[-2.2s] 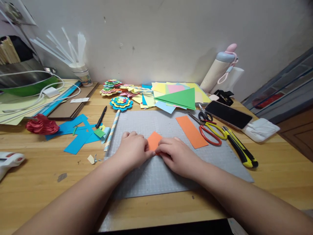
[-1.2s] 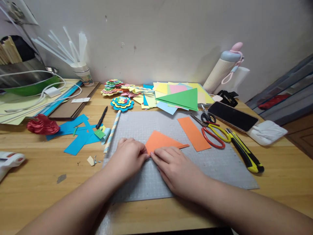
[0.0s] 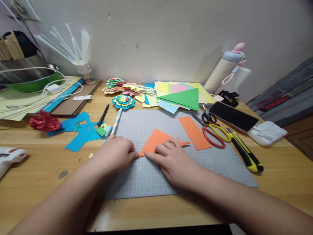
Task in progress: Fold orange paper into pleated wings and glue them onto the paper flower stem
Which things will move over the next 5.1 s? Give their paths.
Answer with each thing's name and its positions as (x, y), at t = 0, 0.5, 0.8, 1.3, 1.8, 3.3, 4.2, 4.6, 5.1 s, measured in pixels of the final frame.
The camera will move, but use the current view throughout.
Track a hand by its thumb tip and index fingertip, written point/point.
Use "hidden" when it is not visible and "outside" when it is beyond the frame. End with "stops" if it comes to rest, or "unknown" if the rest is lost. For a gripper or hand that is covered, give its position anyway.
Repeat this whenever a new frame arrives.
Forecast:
left hand: (140, 153)/(130, 160) (139, 149)/(130, 157) (141, 146)/(132, 154) (147, 149)/(143, 152) (148, 149)/(145, 150) (155, 151)/(157, 153) (156, 147)/(152, 153) (156, 145)/(153, 149) (155, 148)/(151, 153)
right hand: (161, 162)/(145, 155) (157, 163)/(144, 156) (154, 163)/(140, 157) (156, 170)/(141, 162) (167, 176)/(152, 161) (172, 149)/(168, 148) (163, 149)/(159, 151) (162, 149)/(160, 150) (162, 150)/(161, 156)

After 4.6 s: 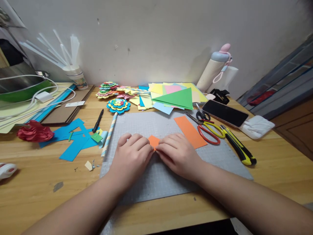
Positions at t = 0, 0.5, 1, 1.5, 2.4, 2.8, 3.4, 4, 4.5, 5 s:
orange paper triangle: (155, 143) (156, 144) (155, 143) (154, 143) (155, 146) (156, 149) (162, 155) (168, 184) (169, 187) (166, 193)
left hand: (153, 148)/(150, 152) (153, 151)/(149, 156) (151, 148)/(148, 153) (149, 146)/(145, 154) (152, 148)/(148, 153) (142, 150)/(148, 147) (150, 141)/(149, 146) (162, 154)/(158, 162) (161, 155)/(156, 165) (161, 156)/(154, 166)
right hand: (159, 151)/(158, 152) (160, 152)/(159, 158) (163, 148)/(162, 152) (163, 146)/(163, 147) (165, 146)/(163, 151) (176, 143)/(184, 120) (162, 149)/(156, 146) (161, 150)/(167, 156) (160, 153)/(168, 161) (162, 152)/(168, 160)

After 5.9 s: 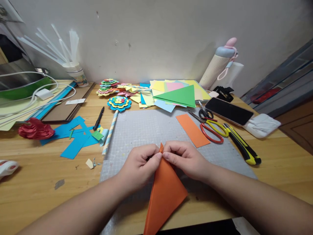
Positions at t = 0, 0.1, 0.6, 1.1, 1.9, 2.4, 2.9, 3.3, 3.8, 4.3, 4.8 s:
orange paper triangle: (164, 193) (165, 191) (172, 192) (164, 194) (162, 190) (166, 178) (168, 161) (170, 150) (172, 151) (178, 153) (188, 148)
left hand: (161, 154)/(154, 167) (160, 151)/(154, 163) (162, 152)/(156, 163) (159, 150)/(151, 164) (165, 154)/(156, 167) (163, 157)/(158, 165) (161, 158)/(156, 164) (163, 154)/(163, 156) (162, 154)/(166, 152) (161, 157)/(161, 159) (158, 149)/(161, 145)
right hand: (163, 154)/(169, 163) (163, 156)/(170, 163) (163, 155)/(171, 163) (160, 159)/(169, 166) (164, 152)/(167, 159) (166, 148)/(169, 151) (172, 138)/(174, 142) (179, 134)/(179, 135) (175, 154)/(170, 150) (175, 158)/(171, 153) (180, 151)/(177, 147)

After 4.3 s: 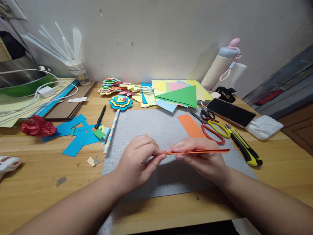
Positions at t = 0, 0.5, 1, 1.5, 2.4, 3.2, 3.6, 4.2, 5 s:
orange paper triangle: (180, 153) (190, 148) (186, 146) (187, 140) (178, 154) (161, 142) (160, 143) (157, 148) (152, 143)
left hand: (163, 156)/(163, 158) (160, 148)/(163, 145) (158, 146)/(159, 149) (157, 145)/(159, 144) (162, 152)/(165, 152) (155, 144)/(154, 149) (158, 153)/(155, 158) (149, 149)/(147, 148) (146, 150)/(144, 147)
right hand: (177, 158)/(174, 152) (182, 151)/(180, 146) (180, 150)/(179, 146) (185, 142)/(184, 137) (172, 158)/(170, 155) (168, 149)/(164, 147) (164, 153)/(165, 157) (170, 163)/(163, 166) (150, 154)/(158, 159)

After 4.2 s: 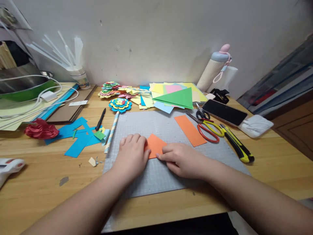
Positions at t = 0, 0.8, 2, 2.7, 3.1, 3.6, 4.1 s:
orange paper triangle: (155, 148) (150, 143) (157, 147) (156, 150) (157, 150) (158, 139) (146, 133)
left hand: (147, 149)/(145, 148) (145, 149)/(143, 147) (170, 143)/(162, 155) (146, 153)/(133, 167) (147, 152)/(140, 163) (158, 147)/(157, 149) (150, 135)/(150, 133)
right hand: (168, 161)/(161, 165) (149, 152)/(156, 157) (171, 141)/(180, 148) (174, 143)/(185, 150) (174, 143)/(182, 148) (193, 118)/(197, 126) (162, 148)/(158, 143)

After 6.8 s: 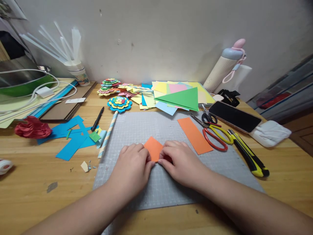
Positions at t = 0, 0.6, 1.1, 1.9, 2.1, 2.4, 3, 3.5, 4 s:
orange paper triangle: (154, 150) (152, 150) (150, 150) (148, 151) (147, 152) (147, 152) (150, 150) (153, 153) (153, 152)
left hand: (153, 160)/(148, 164) (148, 161)/(143, 162) (147, 158)/(140, 162) (141, 159)/(130, 163) (135, 159)/(127, 164) (135, 160)/(124, 165) (146, 159)/(141, 161) stops
right hand: (160, 159)/(162, 161) (160, 157)/(162, 160) (155, 158)/(156, 160) (149, 158)/(154, 161) (148, 157)/(154, 160) (148, 157)/(154, 160) (148, 159)/(157, 159) (172, 162)/(173, 163) (170, 157)/(172, 160)

